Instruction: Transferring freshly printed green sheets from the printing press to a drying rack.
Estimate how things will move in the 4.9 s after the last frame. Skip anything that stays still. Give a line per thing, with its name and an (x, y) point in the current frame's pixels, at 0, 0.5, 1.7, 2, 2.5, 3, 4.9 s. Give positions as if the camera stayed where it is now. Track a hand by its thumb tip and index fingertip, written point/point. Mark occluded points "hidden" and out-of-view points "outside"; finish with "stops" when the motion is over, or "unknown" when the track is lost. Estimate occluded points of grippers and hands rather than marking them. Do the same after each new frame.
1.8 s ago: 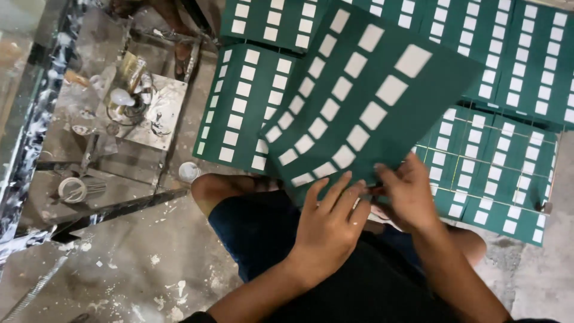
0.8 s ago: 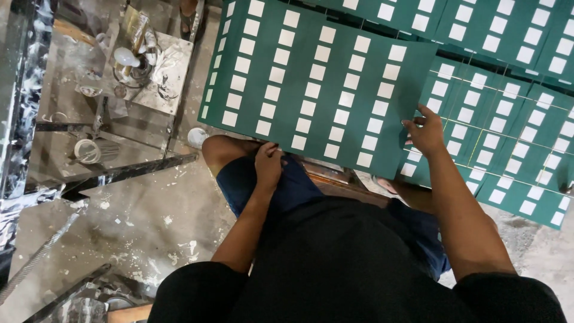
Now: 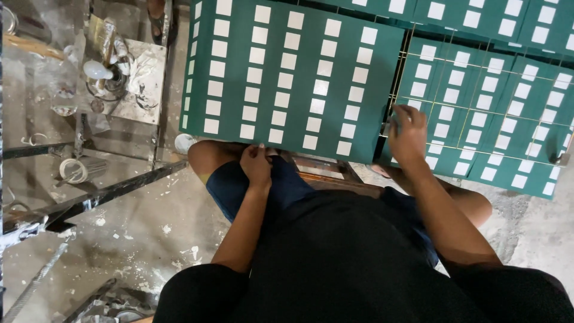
green sheet with white squares: hidden hidden hidden hidden hidden outside (496, 215)
left hand: (262, 144)/(261, 144) (263, 141)/(262, 143) (250, 149)/(246, 146) (248, 149)/(245, 146) (192, 151)/(169, 140) (40, 122)/outside (330, 175)/(317, 144)
right hand: (391, 121)/(393, 104) (375, 146)/(379, 123) (367, 145)/(380, 112) (367, 144)/(379, 113) (331, 153)/(337, 118) (217, 174)/(202, 118) outside

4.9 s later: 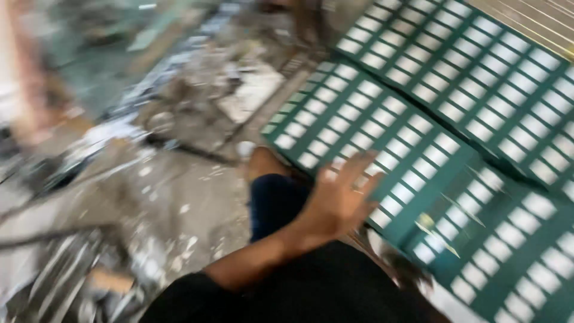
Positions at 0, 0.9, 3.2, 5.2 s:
green sheet with white squares: (511, 256) (538, 239) hidden hidden
left hand: (376, 205)/(380, 176) (391, 193)/(399, 171) unknown
right hand: outside (559, 293)/outside unknown

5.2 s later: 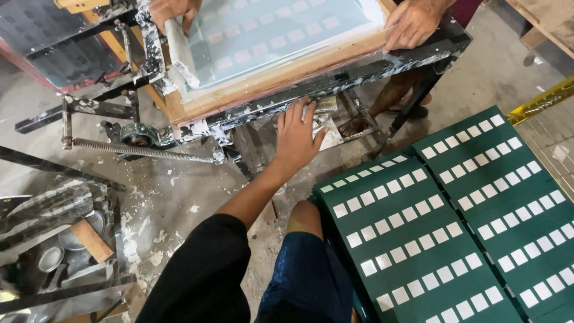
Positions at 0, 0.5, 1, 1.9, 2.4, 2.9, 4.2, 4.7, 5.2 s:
green sheet with white squares: hidden (298, 39) (295, 25) outside outside outside outside stops
left hand: (327, 129)/(314, 104) (324, 72)/(295, 54) (312, 71)/(320, 59) outside/(476, 313) outside outside (391, 318)/(387, 308) outside/(443, 291) outside/(426, 304)

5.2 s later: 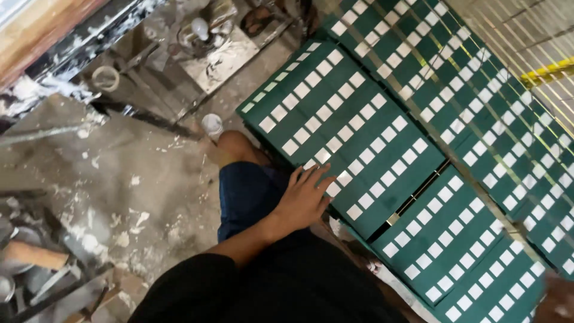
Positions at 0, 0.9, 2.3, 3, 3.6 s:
yellow wire rack shelf: (507, 112) (433, 152) (431, 164) stops
green sheet with white squares: hidden hidden outside (321, 85) (424, 31)
left hand: (329, 197)/(332, 175) (262, 139)/(258, 134) outside (359, 123)/(363, 119) (287, 173)/(283, 161)
right hand: (528, 285)/(524, 286) (401, 233)/(406, 231) (368, 234)/(366, 224) (307, 183)/(322, 159) (452, 92)/(454, 91)

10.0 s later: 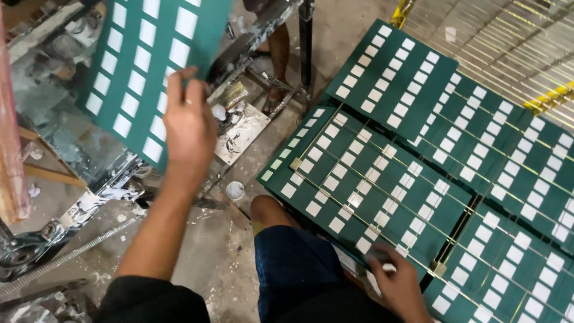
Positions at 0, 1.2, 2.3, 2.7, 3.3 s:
green sheet with white squares: (148, 61) outside (468, 129) (473, 124) (468, 131)
left hand: (195, 97)/(202, 86) (433, 231)/(444, 227) (281, 227)/(286, 223) (285, 221)/(290, 217) (290, 229)/(292, 223)

